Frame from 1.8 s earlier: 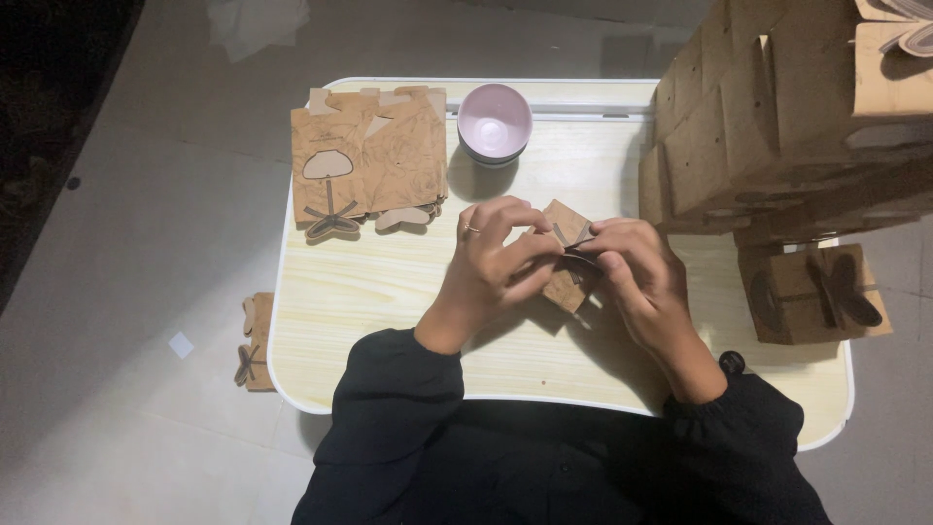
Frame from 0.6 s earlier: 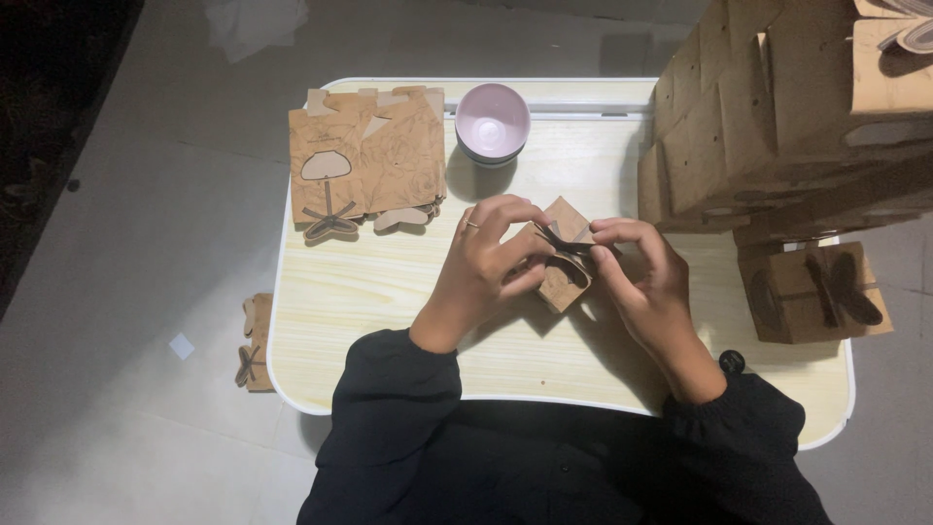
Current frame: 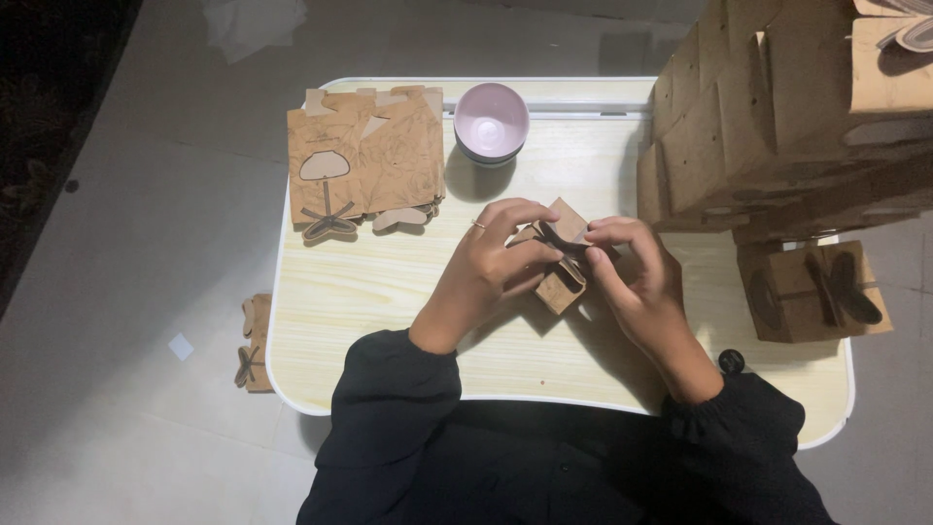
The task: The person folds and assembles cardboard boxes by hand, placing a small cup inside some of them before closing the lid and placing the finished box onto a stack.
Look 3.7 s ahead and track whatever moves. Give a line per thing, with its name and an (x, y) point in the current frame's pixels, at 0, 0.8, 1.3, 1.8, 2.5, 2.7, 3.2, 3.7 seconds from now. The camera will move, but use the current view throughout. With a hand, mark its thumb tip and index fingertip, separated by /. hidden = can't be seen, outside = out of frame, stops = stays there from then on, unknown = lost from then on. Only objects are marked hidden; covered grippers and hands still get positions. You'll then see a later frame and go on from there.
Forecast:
folded cardboard gift box with bow top: (560, 260) (559, 258) (554, 257) (553, 256) (596, 281) (752, 310) outside outside
left hand: (550, 270)/(555, 257) (548, 262)/(546, 253) (544, 249)/(539, 240) (544, 245)/(541, 231) stops
right hand: (589, 247)/(589, 235) (592, 251)/(591, 240) (579, 265)/(578, 259) (566, 290)/(581, 254) (583, 345)/(655, 265) (767, 395)/(848, 291) outside (915, 347)/outside

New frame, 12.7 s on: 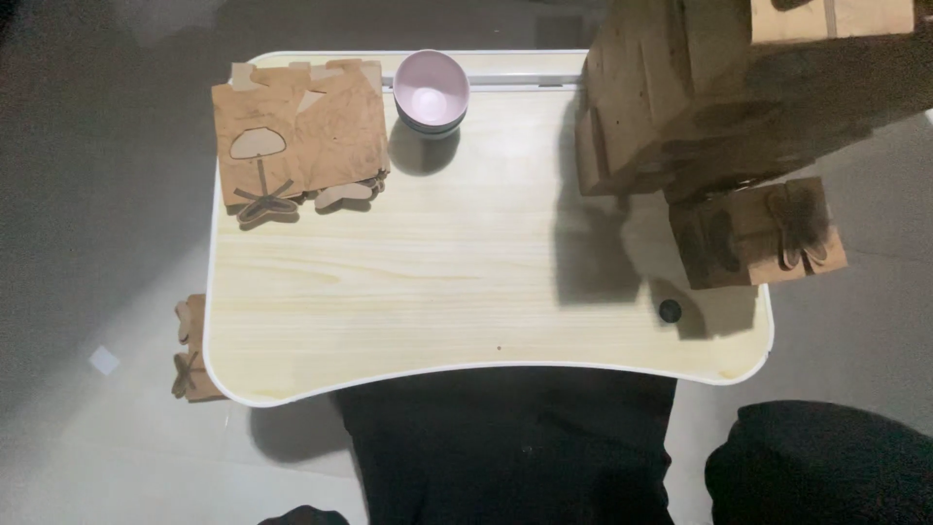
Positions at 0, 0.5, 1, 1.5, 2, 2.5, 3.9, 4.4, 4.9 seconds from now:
flat cardboard box blank with window: (299, 137) (299, 137) (299, 137) (304, 152) (301, 155) (360, 150) (533, 254) (522, 255) (517, 251)

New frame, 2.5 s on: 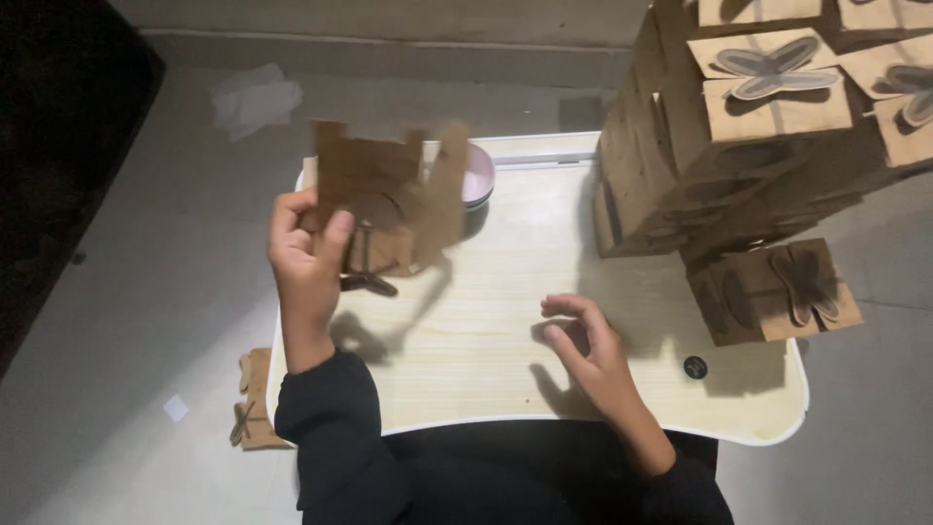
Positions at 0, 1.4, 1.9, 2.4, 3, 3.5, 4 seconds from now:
flat cardboard box blank with window: (388, 207) (529, 288) (521, 289) (518, 287) (501, 271) (499, 272) (521, 275)
left hand: (342, 214)/(321, 199) (468, 267)/(499, 216) (469, 240)/(484, 243) (448, 233)/(460, 241) (426, 220)/(442, 222) (423, 222)/(440, 225) (429, 223)/(473, 223)
right hand: (546, 332)/(548, 299) (592, 274)/(610, 236) (583, 280)/(606, 254) (581, 286)/(579, 288) (537, 330)/(538, 291) (525, 339)/(524, 303) (563, 322)/(574, 314)

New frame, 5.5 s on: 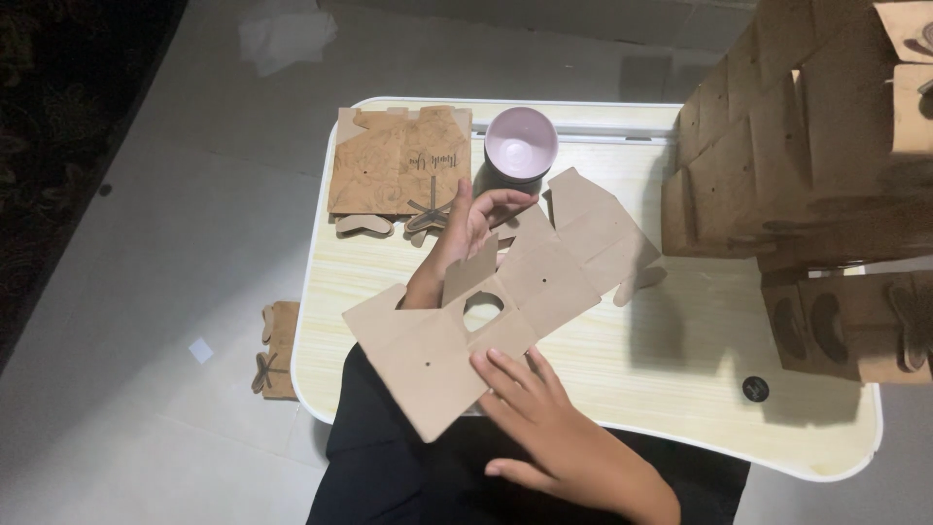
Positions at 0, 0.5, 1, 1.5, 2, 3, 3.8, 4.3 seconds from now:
flat cardboard box blank with window: (503, 299) (577, 275) (590, 271) (585, 262) (599, 257) (608, 246) (581, 237) (197, 270)
left hand: (463, 180)/(527, 200) (514, 201)/(543, 193) (543, 249)/(517, 246) (548, 250)/(549, 199) (563, 273)/(571, 195) (570, 259)/(565, 195) (553, 240)/(555, 200) (195, 269)/(168, 281)
right hand: (481, 468)/(475, 400) (570, 384)/(575, 319) (605, 338)/(679, 259) (585, 306)/(631, 228) (612, 288)/(655, 227) (607, 292)/(658, 238) (627, 272)/(652, 232) (608, 264)/(629, 223)

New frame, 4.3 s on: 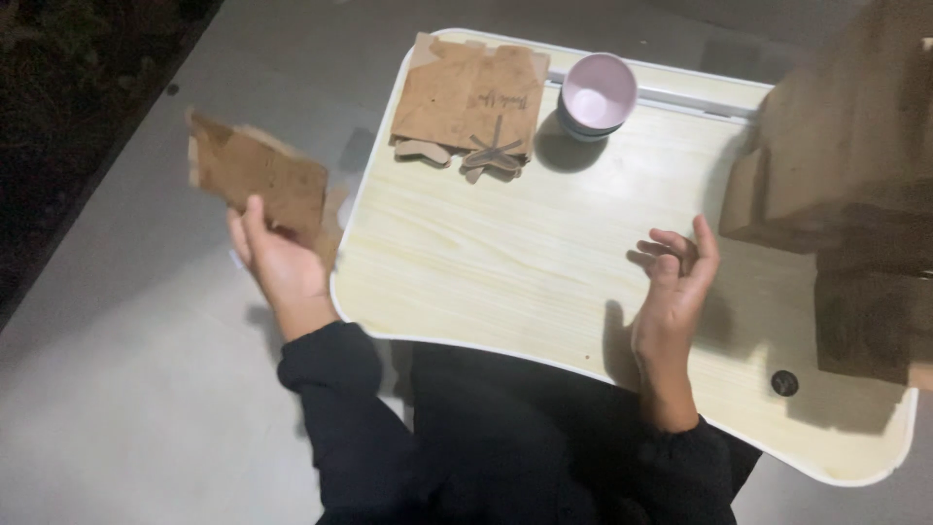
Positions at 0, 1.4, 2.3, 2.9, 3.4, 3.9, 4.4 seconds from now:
flat cardboard box blank with window: (262, 178) (305, 272) stops
flat cardboard box blank with Thank You lettering: (469, 102) (466, 90) (535, 110) (632, 236) (624, 241) (619, 240) (609, 234)
left hand: (253, 181)/(223, 190) (435, 115)/(393, 74) (458, 130)/(436, 97) (567, 214)/(583, 170) (571, 220)/(572, 191) (570, 223)/(570, 205) (544, 211)/(567, 196)
right hand: (670, 256)/(700, 219) (631, 259)/(669, 219) (637, 262)/(690, 194) (685, 273)/(722, 243) (667, 258)/(733, 222) (676, 258)/(729, 215) (665, 259)/(719, 216)

